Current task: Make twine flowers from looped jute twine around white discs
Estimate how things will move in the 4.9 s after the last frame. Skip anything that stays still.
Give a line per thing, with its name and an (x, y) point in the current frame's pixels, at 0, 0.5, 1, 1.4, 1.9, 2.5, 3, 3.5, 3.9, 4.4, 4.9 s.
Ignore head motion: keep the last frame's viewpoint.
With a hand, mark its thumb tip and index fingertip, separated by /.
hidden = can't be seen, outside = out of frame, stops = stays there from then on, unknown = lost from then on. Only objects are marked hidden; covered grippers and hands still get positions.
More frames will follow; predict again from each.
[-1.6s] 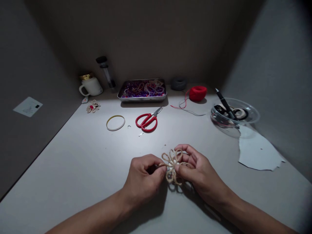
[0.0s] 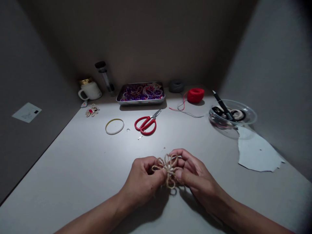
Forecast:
jute twine flower with white disc center: (169, 170) (170, 170) (170, 171) (168, 171) (164, 167) (169, 168) (170, 164) (165, 168) (165, 169) (159, 166) (169, 186)
left hand: (167, 172)/(165, 177) (170, 174)/(167, 179) (169, 176)/(167, 180) (164, 168)/(163, 178) (156, 165)/(160, 161) (160, 164)/(162, 168) (167, 164)/(165, 158) (166, 171)/(161, 174) (165, 170)/(159, 174) (160, 166)/(156, 169) (168, 189)/(171, 192)
right hand: (173, 173)/(172, 158) (169, 174)/(173, 156) (171, 177)/(171, 156) (174, 172)/(169, 154) (180, 159)/(176, 159) (179, 154)/(179, 145) (173, 162)/(176, 147) (173, 162)/(173, 152) (173, 158)/(172, 162) (175, 164)/(170, 167) (167, 169)/(173, 175)

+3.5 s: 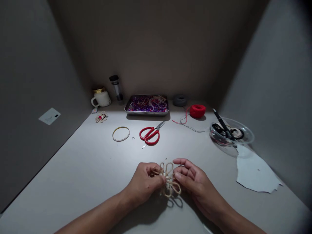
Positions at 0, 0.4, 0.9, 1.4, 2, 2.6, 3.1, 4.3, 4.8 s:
jute twine flower with white disc center: (167, 178) (167, 179) (162, 175) (170, 195) (173, 193) (173, 177) (173, 175) (172, 178) (172, 172)
left hand: (168, 180)/(163, 183) (167, 179)/(162, 183) (163, 175)/(158, 178) (168, 198)/(171, 201) (170, 195)/(171, 199) (175, 180)/(171, 189) (167, 169)/(166, 181) (172, 186)/(177, 175) (165, 178)/(166, 160)
right hand: (175, 173)/(175, 164) (174, 169)/(173, 173) (176, 175)/(171, 178) (168, 179)/(173, 185) (174, 168)/(175, 190) (174, 177)/(178, 181) (173, 176)/(177, 183) (173, 179)/(171, 183) (175, 174)/(176, 182)

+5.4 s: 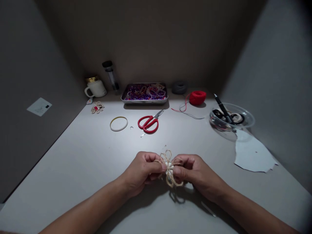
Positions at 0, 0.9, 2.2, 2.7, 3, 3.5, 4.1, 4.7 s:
jute twine flower with white disc center: (169, 168) (177, 180) (166, 163) (165, 165) (168, 163) (167, 163) stops
left hand: (168, 169)/(162, 172) (176, 180)/(175, 184) (166, 164)/(159, 167) (155, 158)/(156, 157) (155, 157)/(159, 159) (157, 166)/(163, 166) (163, 186)/(171, 177) (160, 173)/(162, 179)
right hand: (171, 171)/(174, 175) (157, 204)/(153, 163) (172, 163)/(170, 143) (174, 161)/(171, 151) (177, 160)/(174, 158) (177, 160)/(174, 159) (179, 165)/(169, 160) (175, 164)/(168, 164)

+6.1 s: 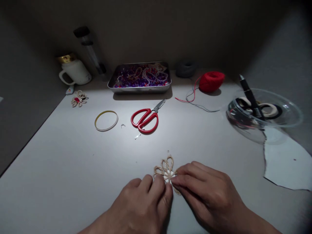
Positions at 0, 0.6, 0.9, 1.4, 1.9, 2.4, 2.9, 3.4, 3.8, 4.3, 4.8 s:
jute twine flower with white disc center: (169, 176) (169, 176) (169, 176) (171, 177) (173, 180) (167, 186) (171, 190) (165, 184) (172, 205) (160, 171) (169, 191)
left hand: (160, 199)/(171, 184) (160, 202)/(171, 185) (161, 199)/(170, 180) (158, 176)/(161, 165) (163, 178)/(162, 187) (170, 180)/(161, 189) (173, 190)/(164, 196) (165, 176)/(154, 187) (177, 204)/(165, 204) (159, 166)/(149, 179) (169, 192)/(158, 192)
right hand: (182, 182)/(172, 185) (181, 182)/(173, 185) (181, 184)/(175, 188) (188, 165)/(181, 162) (182, 176)/(180, 149) (177, 194)/(172, 164) (174, 177)/(178, 186) (177, 179)/(171, 179) (166, 198)/(171, 199) (179, 168)/(176, 171) (166, 189)/(171, 193)

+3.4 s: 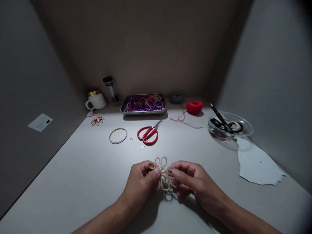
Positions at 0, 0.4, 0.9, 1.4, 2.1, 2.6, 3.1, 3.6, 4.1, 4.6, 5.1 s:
jute twine flower with white disc center: (164, 175) (168, 185) (160, 168) (166, 179) (169, 184) (167, 182) (168, 183) (167, 182) (166, 189) (168, 173) (167, 176)
left hand: (163, 168)/(156, 178) (170, 180)/(164, 188) (159, 163)/(153, 174) (166, 174)/(159, 181) (172, 179)/(166, 188) (165, 175)/(158, 185) (173, 180)/(163, 185) (161, 168)/(157, 177) (170, 179)/(166, 195) (162, 169)/(158, 178) (161, 175)/(162, 174)
right hand: (171, 169)/(168, 174) (164, 178)/(169, 187) (172, 163)/(172, 169) (164, 177)/(169, 183) (162, 192)/(160, 172) (164, 206)/(161, 165) (168, 181)/(168, 160) (168, 182)/(169, 162) (167, 187)/(170, 166) (171, 172)/(176, 159) (171, 174)/(176, 162)

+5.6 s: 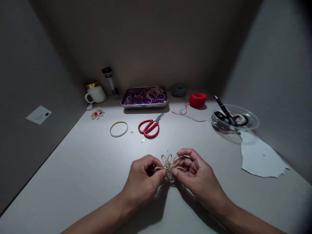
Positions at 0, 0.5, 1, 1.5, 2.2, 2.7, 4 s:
jute twine flower with white disc center: (170, 170) (170, 172) (169, 176) (171, 177) (170, 177) (171, 175) (172, 174)
left hand: (165, 172)/(161, 174) (163, 174)/(164, 181) (164, 177)/(162, 176) (165, 180)/(165, 183) (165, 181)/(165, 182) (167, 178)/(165, 180) (167, 179)/(167, 180)
right hand: (170, 169)/(179, 156) (171, 173)/(177, 158) (172, 177)/(177, 159) (174, 181)/(173, 159) (173, 178)/(172, 160) (171, 175)/(174, 158) (175, 177)/(176, 158)

